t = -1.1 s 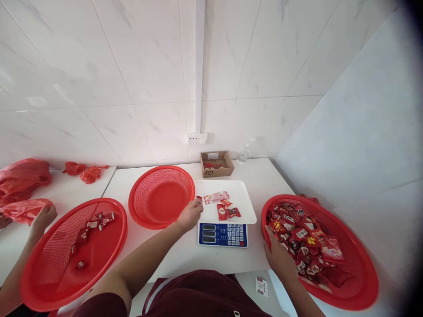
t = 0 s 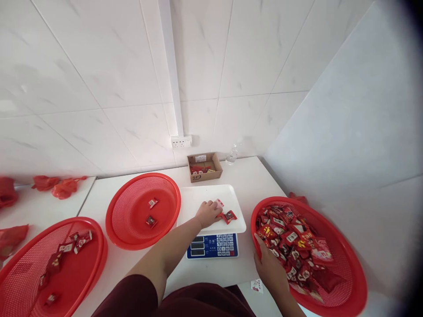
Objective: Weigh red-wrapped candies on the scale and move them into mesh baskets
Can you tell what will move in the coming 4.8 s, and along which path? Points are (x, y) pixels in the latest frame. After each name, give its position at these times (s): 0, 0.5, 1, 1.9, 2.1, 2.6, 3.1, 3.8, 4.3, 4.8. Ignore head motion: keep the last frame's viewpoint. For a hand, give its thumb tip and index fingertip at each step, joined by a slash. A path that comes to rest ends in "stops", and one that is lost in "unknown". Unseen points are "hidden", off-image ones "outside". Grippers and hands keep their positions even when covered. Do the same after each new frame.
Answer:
bunch of pink and red candies: (217, 207) (191, 197) (152, 214) stops
dark red wrapped candy: (229, 216) (229, 216) (229, 216) (173, 216) (169, 220) hidden hidden hidden hidden hidden
left hand: (222, 218)/(221, 212) (195, 197)/(195, 195) (201, 213)/(203, 204) (175, 228)/(177, 215) (165, 233)/(171, 220) (162, 227)/(160, 216) (191, 234)/(188, 221) (211, 243)/(210, 228) (208, 248)/(208, 234) (206, 249)/(207, 235)
right hand: (257, 251)/(256, 235) (257, 250)/(256, 236) (256, 250)/(256, 236) (256, 250)/(256, 236) (255, 250)/(256, 234) (260, 239)/(257, 234) (286, 251)/(286, 236) (283, 246)/(278, 237) (277, 252)/(277, 249) (285, 254)/(276, 252)

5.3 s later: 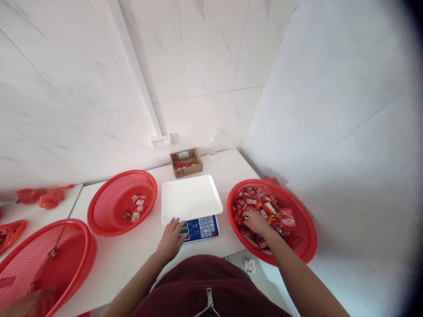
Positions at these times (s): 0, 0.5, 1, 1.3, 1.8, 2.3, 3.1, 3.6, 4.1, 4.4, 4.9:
red and yellow candy packet: hidden hidden (203, 197) (189, 201) stops
red candy packet: hidden hidden (211, 198) (197, 209) (180, 222) (180, 208) stops
small dark red candy: hidden hidden (215, 205) (200, 215) (195, 236) (215, 234) (208, 254) (211, 259) (199, 220) (199, 205) (199, 205)
red and white wrapped candies: hidden hidden hidden hidden hidden hidden hidden (289, 226) (269, 237) (265, 241) (224, 259)
left hand: (182, 235)/(185, 222) (181, 236)/(184, 224) (175, 240)/(179, 227) (166, 247)/(169, 234) (173, 220)/(178, 222) (204, 233)/(205, 235) (210, 250)/(206, 254) (214, 256)/(209, 258) (196, 218)/(199, 219) (206, 229)/(208, 231) (220, 244)/(218, 245)
right hand: (247, 220)/(243, 221) (245, 214)/(243, 215) (211, 197)/(214, 197) (193, 207)/(197, 207) (191, 229)/(193, 228) (215, 236)/(215, 230) (262, 234)/(257, 225) (284, 220)/(282, 219) (267, 231)/(264, 229) (263, 234)/(259, 229) (220, 253)/(213, 247)

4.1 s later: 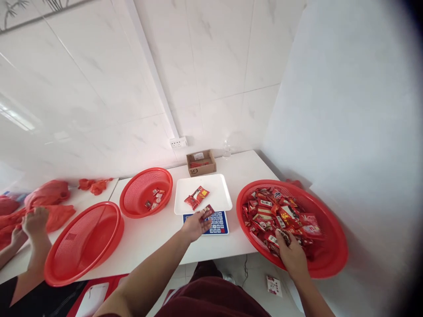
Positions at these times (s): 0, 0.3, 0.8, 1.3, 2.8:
small dark red candy: (207, 212) (209, 199) stops
red and white wrapped candies: (280, 239) (274, 240) (226, 247) (251, 237) (256, 242)
left hand: (204, 210)/(207, 211) (213, 220)/(215, 223) (223, 233)/(222, 235) (202, 207)/(199, 205) (201, 207)/(197, 194)
right hand: (277, 230)/(276, 230) (270, 232)/(270, 229) (221, 240)/(218, 237) (252, 229)/(250, 230) (256, 232)/(254, 232)

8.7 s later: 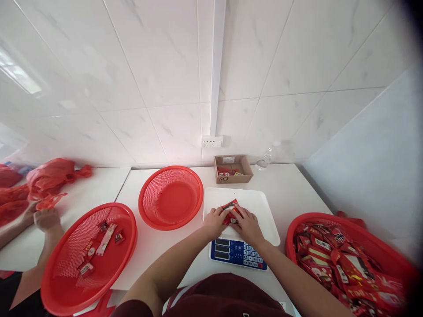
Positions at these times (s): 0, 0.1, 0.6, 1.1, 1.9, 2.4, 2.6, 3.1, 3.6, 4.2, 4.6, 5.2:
red and yellow candy packet: (231, 208) (231, 207) (232, 206) (232, 206) (227, 211) (177, 200) stops
left hand: (227, 225)/(230, 212) (223, 220)/(227, 212) (190, 223)/(190, 215) (187, 238)/(190, 230) (204, 279)/(207, 266) (196, 281)/(198, 282) (188, 255)/(190, 255) (178, 237)/(183, 229) (195, 238)/(194, 227) (232, 260)/(232, 248) (243, 270)/(244, 257) (233, 264)/(236, 252)
right hand: (231, 222)/(229, 210) (232, 220)/(230, 210) (237, 210)/(240, 205) (200, 192)/(202, 181) (224, 207)/(222, 202) (232, 226)/(229, 218) (259, 241)/(256, 234) (301, 269)/(299, 262) (310, 277)/(315, 264) (314, 276)/(312, 256) (336, 272)/(324, 266) (326, 246)/(317, 242)

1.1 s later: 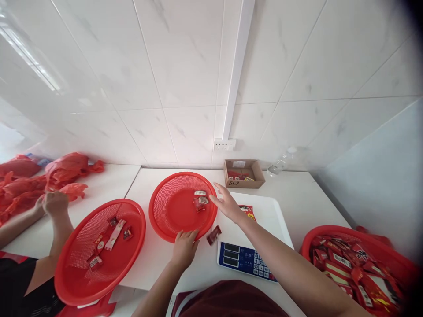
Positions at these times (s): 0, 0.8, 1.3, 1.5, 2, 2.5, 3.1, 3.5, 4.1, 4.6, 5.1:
red and yellow candy packet: (247, 212) (239, 216) (186, 200) stops
red candy with white dots: hidden hidden hidden hidden hidden hidden hidden hidden (317, 258) (234, 207) (234, 207)
red candy with white label: hidden hidden hidden hidden hidden hidden hidden hidden hidden (252, 226) (238, 225)
left hand: (197, 240)/(199, 232) (212, 284)/(215, 271) (204, 286)/(206, 287) (197, 258)/(199, 258) (188, 239)/(192, 230) (204, 241)/(204, 230) (243, 267)/(243, 255) (256, 279)/(256, 266) (245, 272)/(248, 260) (215, 261)/(219, 251) (221, 257)/(224, 248)
right hand: (213, 195)/(214, 184) (236, 212)/(234, 206) (245, 231)/(241, 223) (274, 250)/(270, 242) (321, 285)/(316, 277) (328, 295)/(333, 281) (333, 294)/(330, 272) (358, 292)/(344, 284) (350, 262)/(338, 257) (270, 216)/(264, 211) (333, 280)/(332, 270)

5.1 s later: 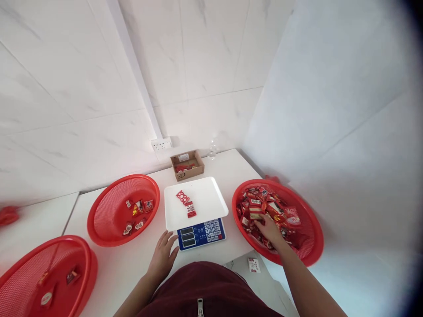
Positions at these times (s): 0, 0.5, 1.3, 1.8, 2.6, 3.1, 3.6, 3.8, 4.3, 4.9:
red candy with white dots: (182, 197) (182, 197) (182, 197) (182, 197) (182, 197) (194, 201) stops
handful of red wrapped candies: hidden (269, 221) (214, 199) (204, 206) (199, 211) (203, 209) stops
left hand: (176, 246)/(179, 237) (180, 243)/(183, 235) (168, 254)/(172, 243) (161, 257)/(164, 247) (157, 261)/(160, 250) (155, 265)/(158, 253) (160, 261)/(163, 251) (163, 258)/(167, 248) (179, 248)/(183, 241) (180, 251)/(184, 243)
right hand: (253, 220)/(254, 214) (268, 224)/(264, 220) (211, 200)/(213, 198) (203, 197)/(201, 198) (196, 200)/(188, 195) (200, 205)/(192, 201) (211, 205)/(205, 199) (236, 202)/(231, 197) (265, 232)/(261, 227) (264, 231)/(262, 230)

